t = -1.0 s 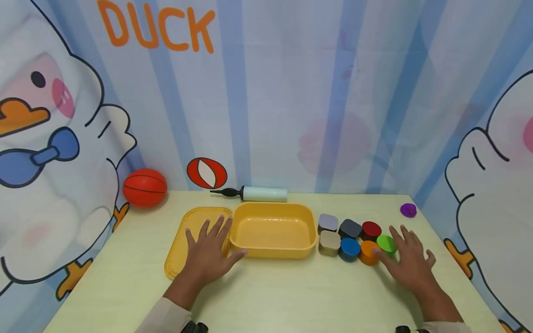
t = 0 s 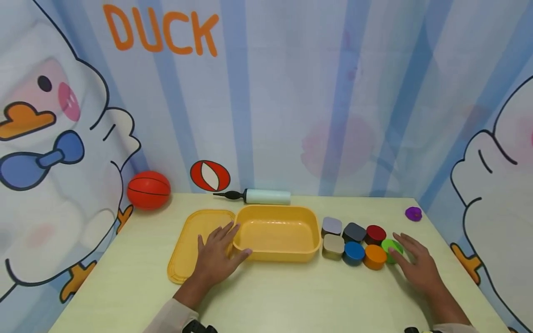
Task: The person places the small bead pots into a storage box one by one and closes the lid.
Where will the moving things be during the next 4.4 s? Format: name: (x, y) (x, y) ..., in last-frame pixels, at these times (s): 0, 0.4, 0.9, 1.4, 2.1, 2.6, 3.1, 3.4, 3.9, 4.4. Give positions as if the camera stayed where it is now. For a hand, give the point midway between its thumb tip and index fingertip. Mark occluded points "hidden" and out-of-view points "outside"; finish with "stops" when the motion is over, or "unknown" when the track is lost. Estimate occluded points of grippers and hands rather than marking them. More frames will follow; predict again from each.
green round bead pot: (391, 250) (391, 250) (391, 250) (392, 250) (394, 250) (396, 238) (377, 229) (363, 226) (335, 218) (314, 216)
right hand: (380, 235) (381, 236) (380, 239) (381, 240) (385, 239) (387, 231) (369, 223) (356, 221) (332, 214) (310, 213)

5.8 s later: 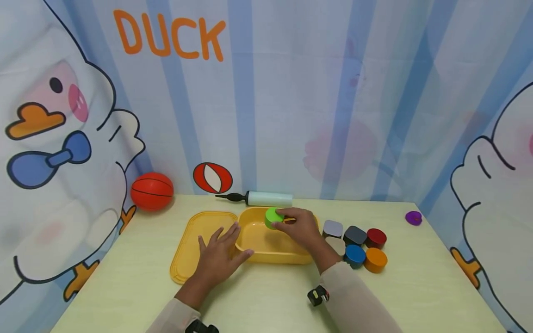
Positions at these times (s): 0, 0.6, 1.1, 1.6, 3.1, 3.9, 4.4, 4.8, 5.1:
green round bead pot: (274, 218) (258, 222) (255, 224) stops
right hand: (273, 213) (258, 217) (255, 218) (255, 220) (260, 219) (292, 212) (310, 214) (328, 216) (342, 221)

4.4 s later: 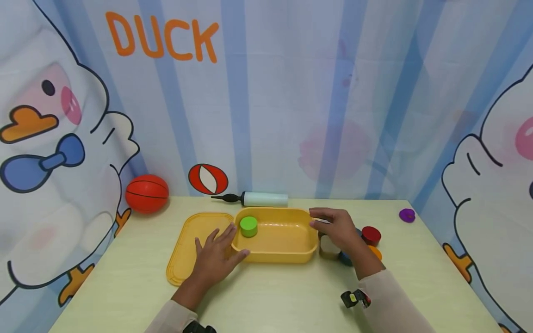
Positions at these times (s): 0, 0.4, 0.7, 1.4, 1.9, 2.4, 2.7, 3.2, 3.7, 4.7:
red round bead pot: (371, 236) (371, 236) (371, 236) (371, 236) (371, 236) (369, 237) (369, 236) (372, 233) (370, 222) (318, 215)
right hand: (306, 213) (323, 215) (337, 219) (360, 222) (363, 226) (362, 229) (362, 229) (366, 227) (363, 215) (317, 210)

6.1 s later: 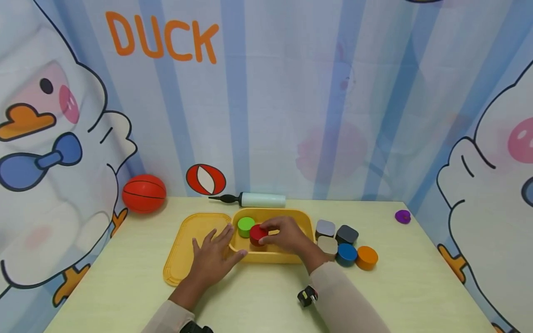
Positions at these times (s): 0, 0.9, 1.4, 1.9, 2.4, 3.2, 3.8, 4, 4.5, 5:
red round bead pot: (259, 235) (251, 241) (249, 242) stops
right hand: (259, 229) (252, 235) (253, 235) (251, 234) (250, 233) (253, 228) (284, 218) (292, 218) (314, 221) (333, 226)

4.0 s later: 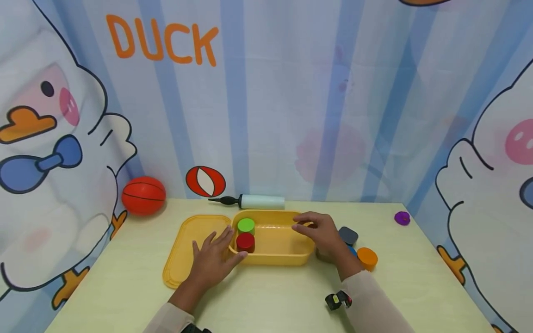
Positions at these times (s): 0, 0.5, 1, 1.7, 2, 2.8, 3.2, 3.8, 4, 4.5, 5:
orange round bead pot: (366, 259) (366, 259) (366, 259) (366, 259) (366, 259) (367, 259) (368, 258) (371, 244) (369, 242) (352, 232) (331, 223)
right hand: (292, 219) (314, 222) (333, 228) (354, 238) (357, 242) (357, 249) (359, 248) (364, 236) (361, 234) (346, 225) (327, 217)

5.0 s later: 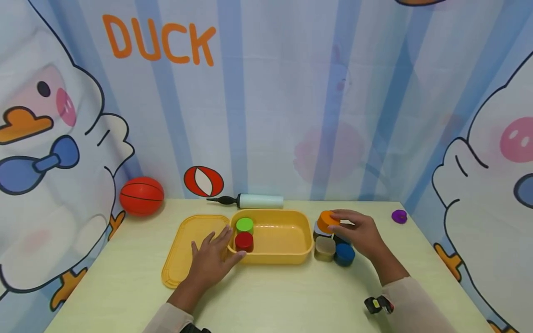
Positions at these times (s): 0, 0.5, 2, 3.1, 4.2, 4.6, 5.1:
orange round bead pot: (328, 221) (308, 216) (265, 224) (260, 228) stops
right hand: (325, 216) (306, 212) (264, 219) (264, 223) (274, 215) (289, 210) (308, 211)

